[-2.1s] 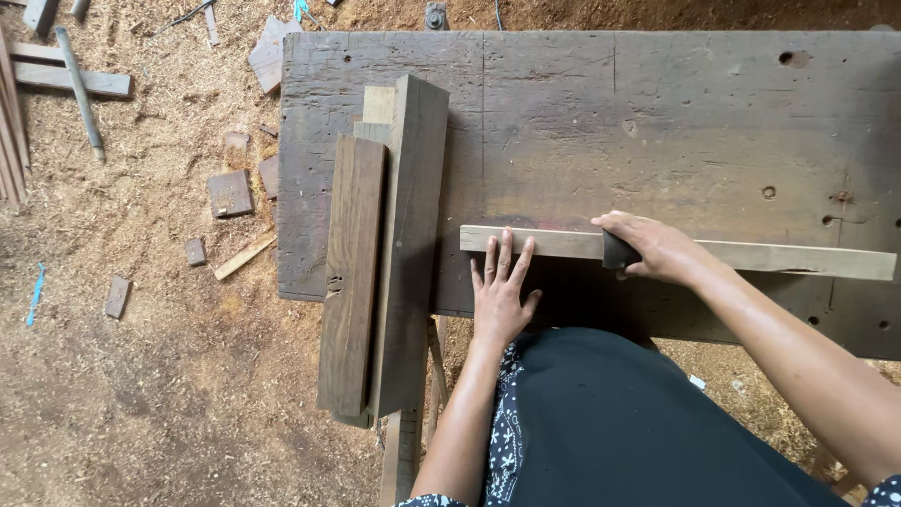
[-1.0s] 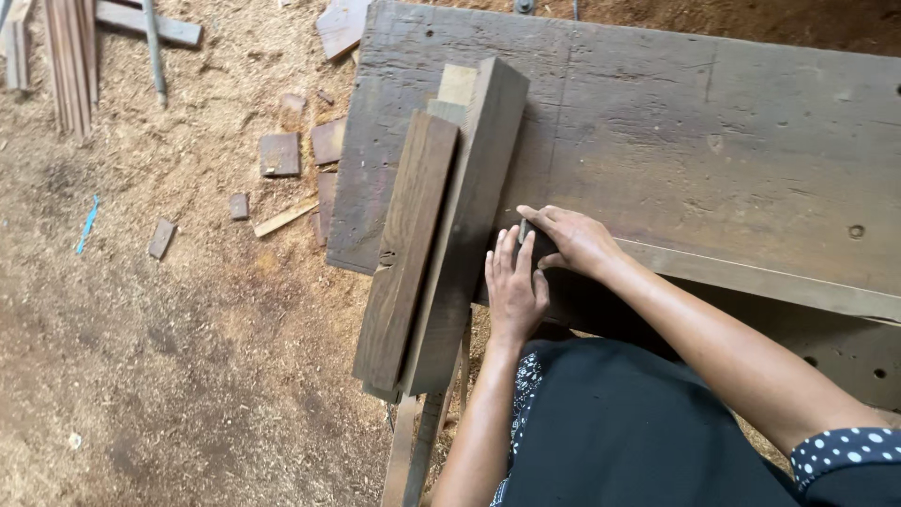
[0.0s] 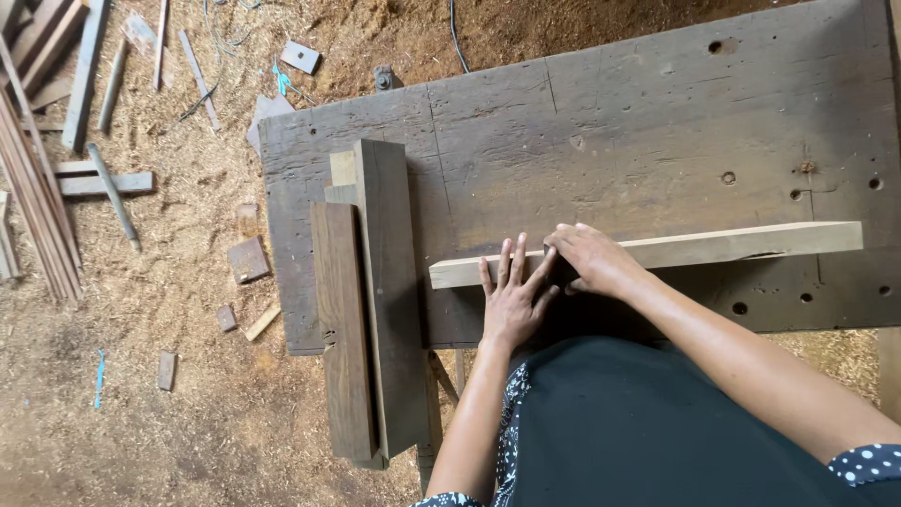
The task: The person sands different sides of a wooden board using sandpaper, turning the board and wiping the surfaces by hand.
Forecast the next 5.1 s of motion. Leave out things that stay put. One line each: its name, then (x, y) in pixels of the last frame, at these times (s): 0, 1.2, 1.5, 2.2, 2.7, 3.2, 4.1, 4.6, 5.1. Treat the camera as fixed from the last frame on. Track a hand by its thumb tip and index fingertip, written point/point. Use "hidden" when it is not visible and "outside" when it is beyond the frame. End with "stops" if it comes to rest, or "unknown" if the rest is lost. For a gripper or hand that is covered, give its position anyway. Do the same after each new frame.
dark folded sandpaper: (559, 263) (557, 263) (568, 261) (635, 255) (683, 251) (701, 246) (757, 236) (775, 219) (773, 211)
left hand: (558, 291)/(551, 248) (564, 295)/(535, 243) (560, 295)/(537, 243) (578, 296)/(548, 238) (610, 293)/(601, 230) (618, 289)/(604, 238) stops
right hand: (571, 287)/(548, 238) (567, 284)/(553, 237) (577, 283)/(560, 235) (640, 280)/(619, 229) (691, 272)/(672, 221) (697, 269)/(687, 218) (748, 261)/(749, 196) (765, 221)/(767, 199) (754, 223)/(777, 184)

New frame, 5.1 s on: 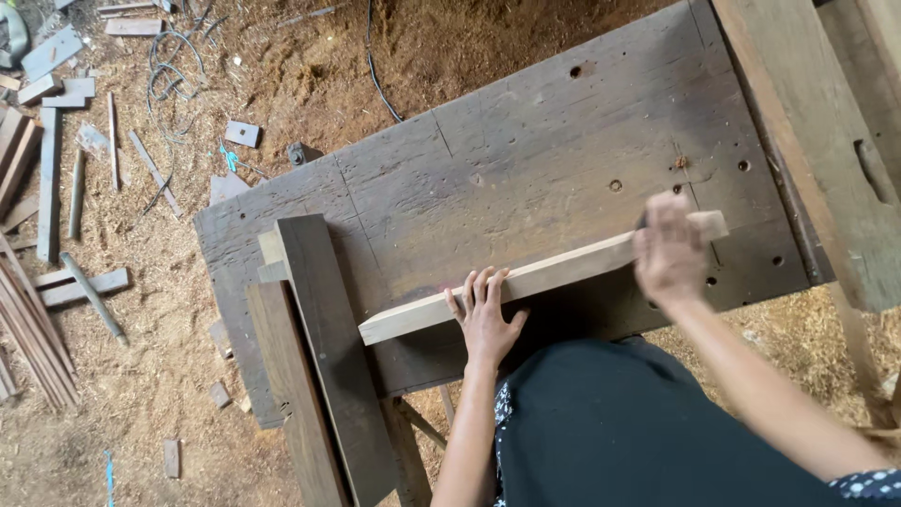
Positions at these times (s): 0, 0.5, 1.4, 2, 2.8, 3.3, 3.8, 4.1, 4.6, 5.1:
light wooden board: (546, 273) (550, 276) (514, 281) (513, 281) (513, 286) (529, 281) (548, 278) (540, 278) stops
dark folded sandpaper: (646, 224) (609, 257) (437, 300) (454, 292) (506, 280) (510, 286) (553, 277) (589, 264) (581, 259) (551, 267)
left hand: (525, 313)/(503, 270) (526, 316)/(503, 272) (430, 355)/(406, 308) (416, 355)/(395, 308) (414, 347)/(381, 302) (456, 334)/(420, 289) (509, 320)/(476, 261) (511, 314)/(492, 266) (512, 319)/(488, 265) (490, 323)/(460, 271)
right hand: (633, 237)/(643, 199) (593, 264)/(595, 235) (431, 322)/(436, 280) (438, 312)/(444, 271) (496, 289)/(507, 257) (499, 293)/(498, 270) (536, 297)/(530, 274) (566, 271)/(562, 237) (558, 277)/(553, 259) (524, 292)/(513, 263)

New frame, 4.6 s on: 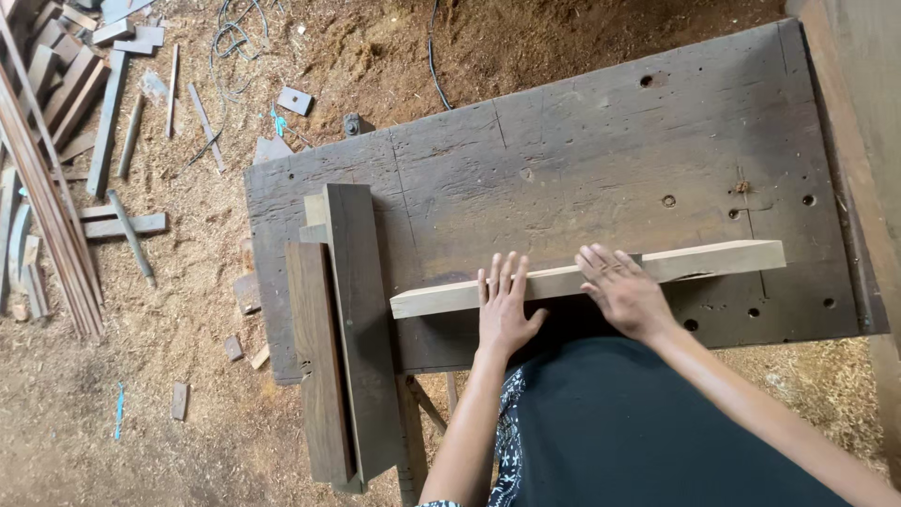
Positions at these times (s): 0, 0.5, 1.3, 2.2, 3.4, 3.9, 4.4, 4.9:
light wooden board: (586, 277) (582, 275) (578, 274) (575, 285) (578, 283) (567, 275) (515, 293) (510, 292)
dark folded sandpaper: (626, 263) (596, 267) hidden (717, 259) hidden hidden (449, 287) (441, 295)
left hand: (545, 316)/(529, 259) (523, 317)/(499, 261) (533, 320)/(517, 263) (532, 320)/(524, 267) (525, 321)/(508, 268) (485, 319)/(464, 270) (424, 329)/(399, 285) (413, 334)/(386, 288)
right hand: (600, 279)/(597, 260) (564, 290)/(556, 259) (640, 270)/(647, 279) (677, 253)/(683, 221) (633, 281)/(629, 248) (573, 288)/(569, 252) (423, 319)/(414, 285) (416, 317)/(412, 281)

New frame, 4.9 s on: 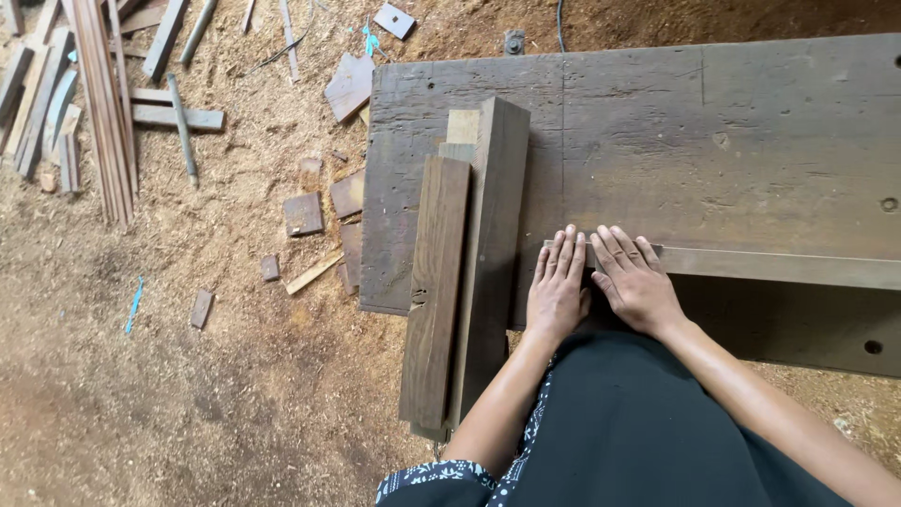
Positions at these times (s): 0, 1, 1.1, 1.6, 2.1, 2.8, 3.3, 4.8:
light wooden board: (760, 266) (802, 270) (793, 273) (783, 272) (812, 266) (813, 266) (783, 267) (798, 256)
dark folded sandpaper: (645, 255) (674, 260) (737, 263) (704, 274) (761, 257) hidden hidden hidden
left hand: (585, 291)/(578, 234) (606, 302)/(600, 249) (601, 305)/(595, 249) (610, 319)/(616, 259) (626, 316)/(631, 254) (715, 310)/(732, 243) (732, 304)/(733, 235) (639, 298)/(639, 230)
right hand: (604, 273)/(606, 233) (634, 272)/(643, 234) (677, 264)/(693, 230) (665, 283)/(672, 251) (726, 273)/(735, 246) (848, 283)/(852, 246) outside (684, 271)/(687, 239)

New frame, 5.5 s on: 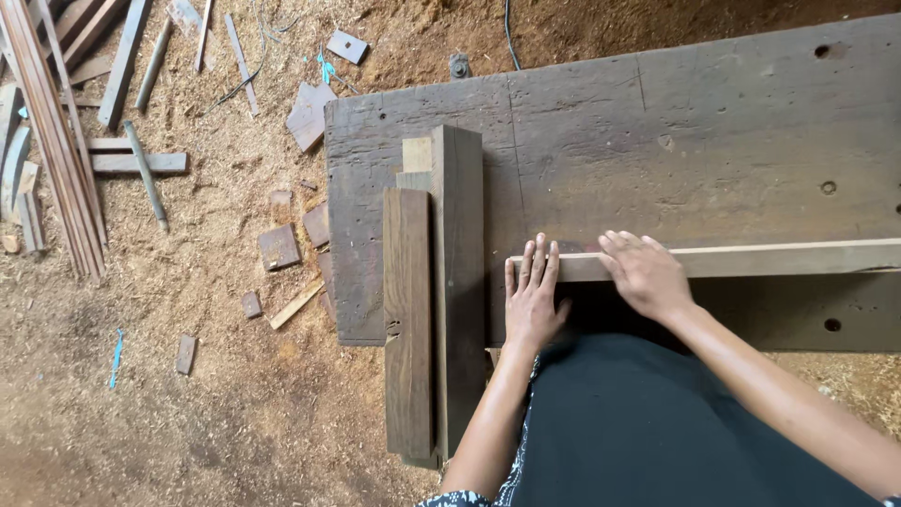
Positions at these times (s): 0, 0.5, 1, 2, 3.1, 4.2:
light wooden board: (725, 261) (727, 259) (737, 253) (733, 253) (741, 257) (737, 281)
dark folded sandpaper: hidden hidden hidden hidden (690, 261) (689, 299)
left hand: (565, 304)/(550, 244) (564, 302)/(554, 242) (558, 300)/(554, 247) (555, 302)/(554, 244) (564, 284)/(581, 246) (589, 328)/(599, 270)
right hand: (597, 261)/(596, 238) (592, 274)/(589, 245) (664, 260)/(663, 235) (581, 282)/(583, 244) (674, 270)/(691, 233) (685, 325)/(680, 279)

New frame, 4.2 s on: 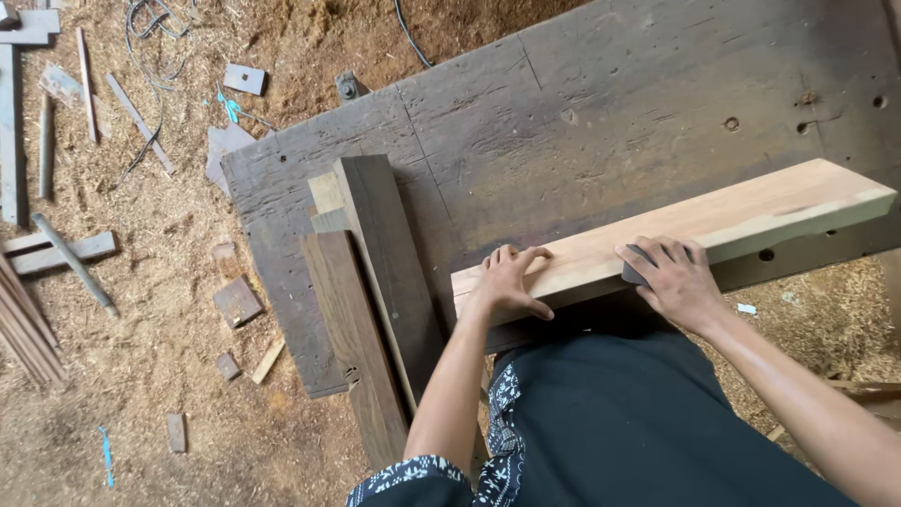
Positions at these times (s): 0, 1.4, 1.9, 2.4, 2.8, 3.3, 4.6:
light wooden board: (676, 237) (644, 248) (694, 224) (682, 213) (691, 218) (660, 230) (679, 210)
dark folded sandpaper: (636, 265) (668, 244) (635, 233) (635, 210) (600, 225) (527, 234) (703, 185)
left hand: (548, 321)/(546, 257) (567, 305)/(577, 244) (602, 291)/(599, 225) (566, 284)/(551, 255) (531, 295)/(514, 278) (507, 318)/(496, 299) (647, 291)/(616, 235)
right hand: (639, 291)/(622, 249) (651, 257)/(655, 220) (639, 254)/(641, 212) (631, 238)/(640, 257) (588, 249)/(583, 228) (528, 261)/(519, 243) (697, 208)/(686, 207)

